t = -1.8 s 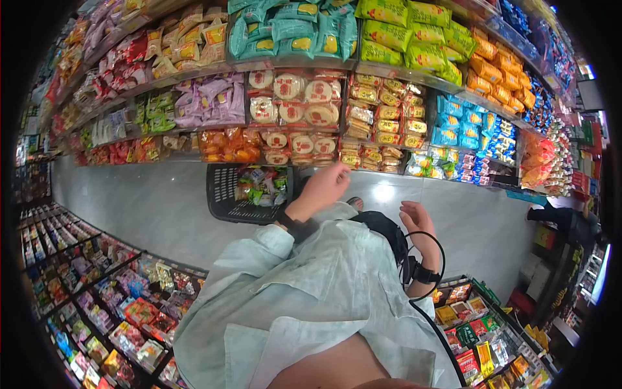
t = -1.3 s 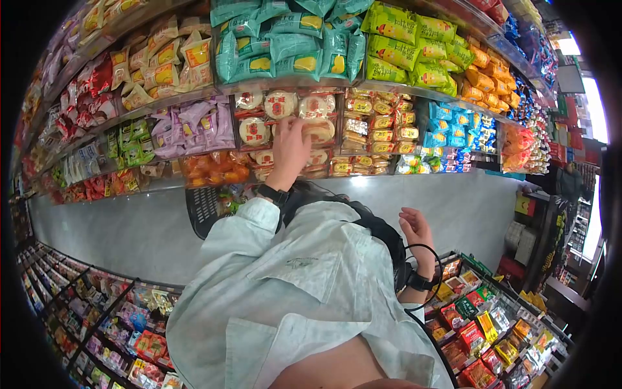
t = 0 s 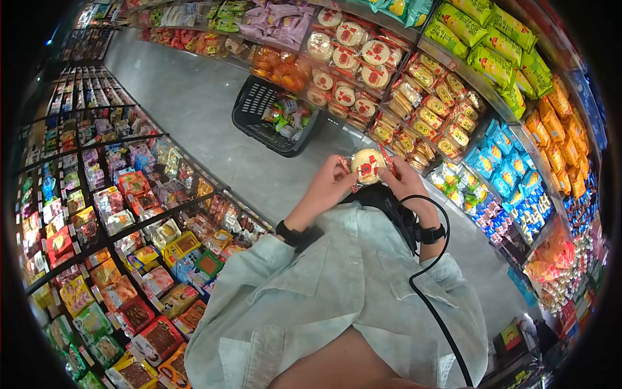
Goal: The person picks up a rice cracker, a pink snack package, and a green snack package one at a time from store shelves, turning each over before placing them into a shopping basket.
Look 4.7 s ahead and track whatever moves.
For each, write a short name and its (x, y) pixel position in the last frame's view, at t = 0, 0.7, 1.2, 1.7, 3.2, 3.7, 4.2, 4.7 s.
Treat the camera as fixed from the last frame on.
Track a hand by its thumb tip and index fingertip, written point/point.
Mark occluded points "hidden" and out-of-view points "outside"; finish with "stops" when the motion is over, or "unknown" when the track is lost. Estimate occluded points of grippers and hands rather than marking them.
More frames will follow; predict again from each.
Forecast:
round rice cracker pack: (367, 165) (283, 139) hidden hidden hidden hidden hidden hidden
round rice cracker pack: (376, 53) (376, 53) (376, 53) (376, 53) (275, 98) hidden hidden hidden
left hand: (354, 176)/(348, 166) (270, 153)/(270, 151) (243, 153)/(246, 146) (254, 140)/(259, 135) (257, 110)/(261, 114) (225, 152)/(232, 147) (253, 163)/(258, 160) (310, 197)/(313, 190)
right hand: (380, 172)/(386, 168) (293, 150)/(304, 127) (260, 155)/(264, 145) (300, 134)/(306, 125) (265, 110)/(269, 106) (233, 153)/(236, 140) (257, 178)/(261, 169) (352, 217)/(357, 208)

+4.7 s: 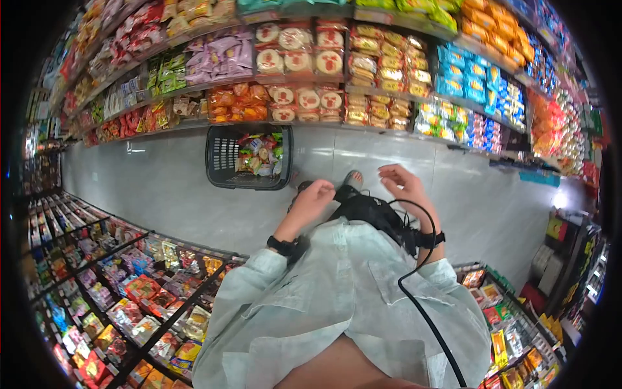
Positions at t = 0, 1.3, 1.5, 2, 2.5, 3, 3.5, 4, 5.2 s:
round rice cracker pack: (294, 38) (294, 38) (294, 38) (297, 41) (298, 48) (321, 131) (302, 177) (248, 179) hidden
left hand: (332, 193)/(330, 187) (288, 82)/(287, 80) (277, 58)/(269, 52) (292, 56)/(284, 49) (291, 64)/(284, 56) (329, 146)/(308, 134) (309, 187)/(304, 181) (253, 200)/(234, 195) (241, 174)/(239, 170)
right hand: (384, 181)/(383, 172) (331, 72)/(331, 71) (316, 61)/(320, 56) (302, 58)/(314, 46) (314, 52)/(314, 55) (336, 146)/(316, 93) (319, 185)/(299, 165) (260, 192)/(260, 159) (226, 169)/(224, 166)

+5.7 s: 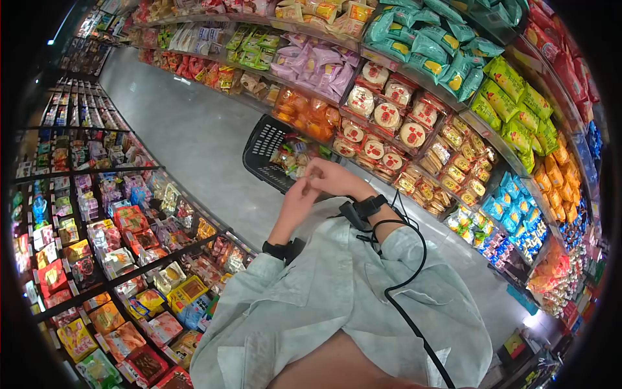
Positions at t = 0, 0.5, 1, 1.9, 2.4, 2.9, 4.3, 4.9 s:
pink snack package: hidden hidden hidden (316, 55) (306, 96) (293, 133) hidden hidden
left hand: (316, 188)/(317, 186) (332, 173)/(331, 169) (316, 132)/(317, 131) (312, 63)/(310, 63) (294, 104)/(293, 105) (286, 140)/(284, 141) (223, 160)/(224, 157) (251, 153)/(253, 152)
right hand: (311, 181)/(309, 176) (326, 163)/(326, 160) (322, 130)/(323, 126) (327, 125)/(332, 121) (325, 92)/(327, 88) (309, 130)/(311, 124) (248, 158)/(243, 148) (265, 147)/(265, 135)

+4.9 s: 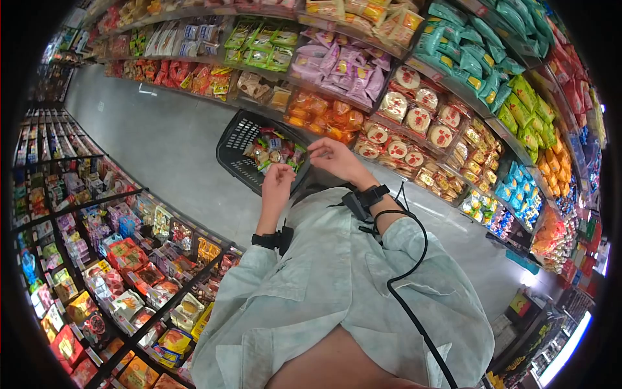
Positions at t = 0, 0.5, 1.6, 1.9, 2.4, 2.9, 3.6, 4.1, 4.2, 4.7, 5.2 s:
pink snack package: hidden hidden (360, 84) (355, 98) (344, 126) (301, 172) hidden hidden hidden hidden hidden
left hand: (290, 170)/(290, 168) (339, 156)/(338, 153) (352, 96)/(347, 89) (345, 108)/(344, 100) (342, 142)/(338, 133) (307, 182)/(302, 170) (265, 179)/(265, 173) (295, 161)/(295, 156) (303, 156)/(302, 153) (330, 154)/(330, 150) (326, 97)/(321, 94)
right hand: (313, 163)/(310, 150) (362, 148)/(355, 138) (387, 137)/(387, 130) (379, 123)/(379, 119) (356, 136)/(355, 135) (313, 171)/(310, 165) (285, 178)/(286, 171) (312, 147)/(311, 141) (322, 144)/(321, 137) (352, 143)/(349, 137) (365, 118)/(363, 115)

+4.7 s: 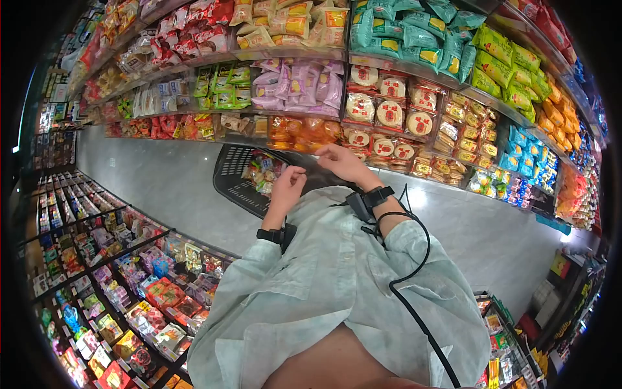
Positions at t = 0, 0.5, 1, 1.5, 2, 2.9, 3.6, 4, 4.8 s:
pink snack package: hidden (282, 81) (281, 80) (284, 100) (300, 172) (235, 197) hidden hidden hidden
left hand: (304, 177)/(304, 172) (286, 123)/(282, 120) (277, 93)/(274, 94) (273, 114)/(272, 117) (285, 184)/(285, 186) (234, 214)/(234, 214) (243, 213)/(244, 212) (269, 213)/(268, 211) (304, 176)/(302, 173)
right hand: (320, 162)/(318, 155) (327, 133)/(327, 129) (338, 131)/(340, 127) (332, 129)/(332, 125) (307, 152)/(305, 156) (255, 196)/(257, 190) (258, 210)/(250, 203) (287, 203)/(279, 198) (317, 164)/(318, 162)

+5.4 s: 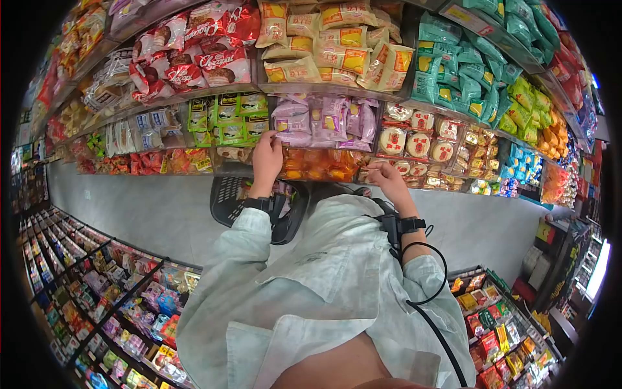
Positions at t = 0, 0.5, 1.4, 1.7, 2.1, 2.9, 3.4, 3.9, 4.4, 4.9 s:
pink snack package: (293, 139) (289, 142) (356, 241) (353, 258) (316, 270) (249, 273) hidden hidden hidden hidden
left hand: (278, 139)/(275, 136) (277, 142)/(274, 142) (342, 249)/(337, 250) (341, 265)/(339, 267) (306, 278)/(306, 276) (260, 290)/(258, 285) (250, 290)/(248, 286) (270, 289)/(268, 286) (272, 286)/(270, 282) (269, 276)/(268, 272)
right hand: (371, 172)/(369, 168) (356, 167)/(355, 162) (355, 222)/(353, 217) (350, 238)/(350, 234) (315, 254)/(313, 246) (263, 277)/(261, 271) (232, 279)/(230, 274) (260, 279)/(258, 273) (250, 279)/(248, 273) (249, 263)/(248, 257)

